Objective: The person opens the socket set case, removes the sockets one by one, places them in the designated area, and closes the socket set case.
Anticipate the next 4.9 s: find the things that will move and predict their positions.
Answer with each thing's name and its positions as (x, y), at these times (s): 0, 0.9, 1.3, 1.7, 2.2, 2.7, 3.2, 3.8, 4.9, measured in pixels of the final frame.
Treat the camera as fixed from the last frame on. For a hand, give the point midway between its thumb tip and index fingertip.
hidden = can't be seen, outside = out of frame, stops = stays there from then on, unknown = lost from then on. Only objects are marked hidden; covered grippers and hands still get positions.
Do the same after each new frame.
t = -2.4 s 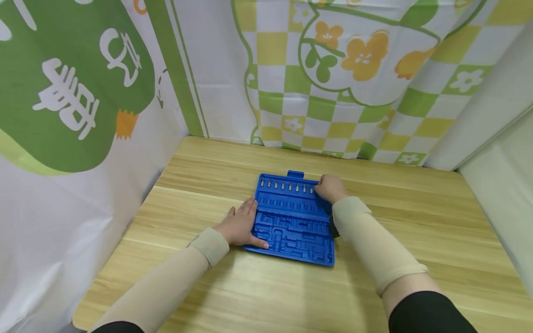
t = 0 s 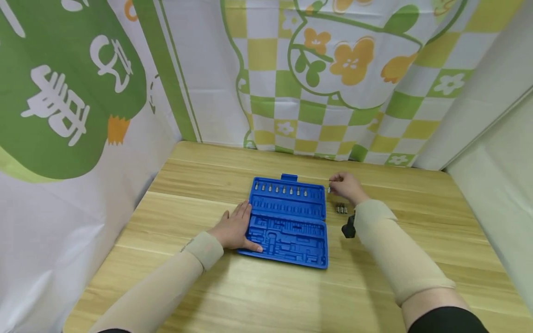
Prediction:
small silver bit socket: (330, 190) (351, 208) (348, 209) (348, 209) hidden hidden hidden hidden (349, 209)
small silver bit socket: (306, 193) (306, 193) (306, 193) (306, 193) (306, 193) (306, 193) (305, 193) (308, 187) (349, 200)
right hand: (332, 182) (353, 202) (351, 204) (351, 205) (317, 187) (311, 189) (309, 189) (312, 182) (350, 193)

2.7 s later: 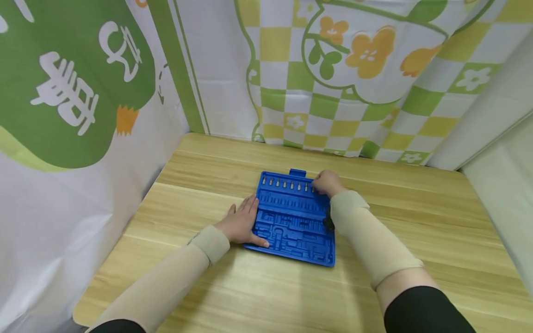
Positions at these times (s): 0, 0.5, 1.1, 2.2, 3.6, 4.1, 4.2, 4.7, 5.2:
small silver bit socket: (313, 190) (313, 189) (317, 184) (359, 198) (362, 208) stops
right hand: (319, 186) (318, 186) (321, 178) (361, 191) (365, 205) (363, 195) (354, 190) (315, 185) (311, 187)

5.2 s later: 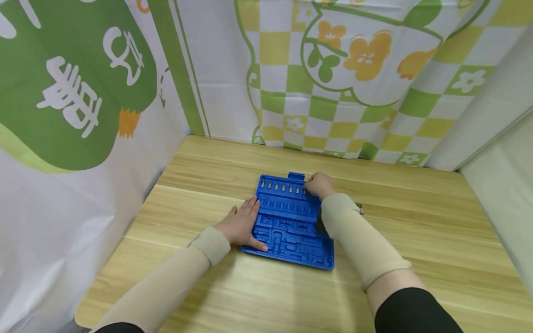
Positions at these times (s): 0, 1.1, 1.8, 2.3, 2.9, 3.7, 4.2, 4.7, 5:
small silver bit socket: (305, 191) (305, 191) (306, 185) (326, 181) (363, 193) (367, 211) stops
right hand: (310, 188) (311, 189) (312, 178) (330, 175) (366, 186) (370, 206) (367, 205) unknown

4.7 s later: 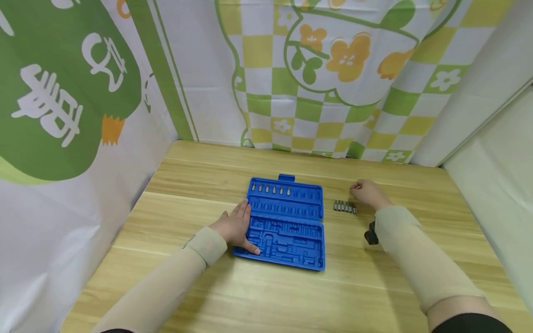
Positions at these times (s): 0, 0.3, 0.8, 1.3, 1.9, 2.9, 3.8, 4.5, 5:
small silver bit socket: (289, 191) (289, 191) (289, 191) (287, 192) (289, 191) (330, 184) (365, 199) (362, 210) (359, 210)

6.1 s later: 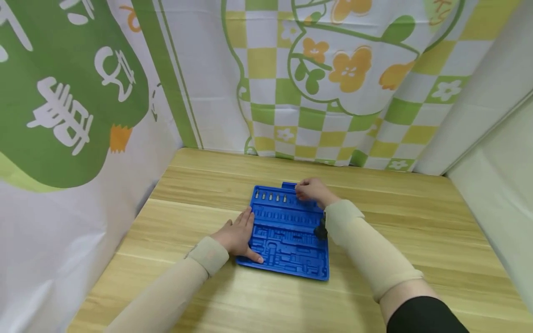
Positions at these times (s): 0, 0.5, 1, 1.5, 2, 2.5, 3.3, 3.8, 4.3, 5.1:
small silver bit socket: (285, 199) (285, 199) (284, 199) (286, 198) (303, 188) (356, 200) (365, 217) stops
right hand: (299, 189) (293, 196) (290, 196) (289, 193) (310, 181) (357, 193) (367, 212) (366, 214) unknown

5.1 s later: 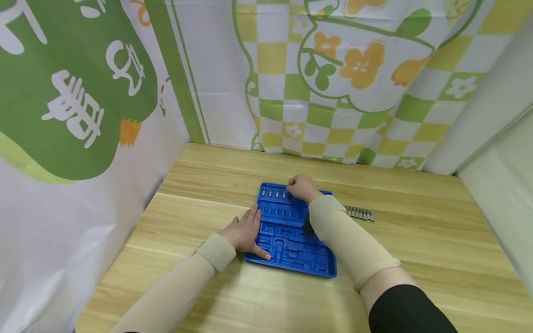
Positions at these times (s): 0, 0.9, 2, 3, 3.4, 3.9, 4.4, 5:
small silver bit socket: (284, 195) (284, 195) (321, 186) (377, 208) (378, 215) stops
right hand: (295, 189) (289, 192) (323, 178) (378, 201) (380, 209) (376, 210) unknown

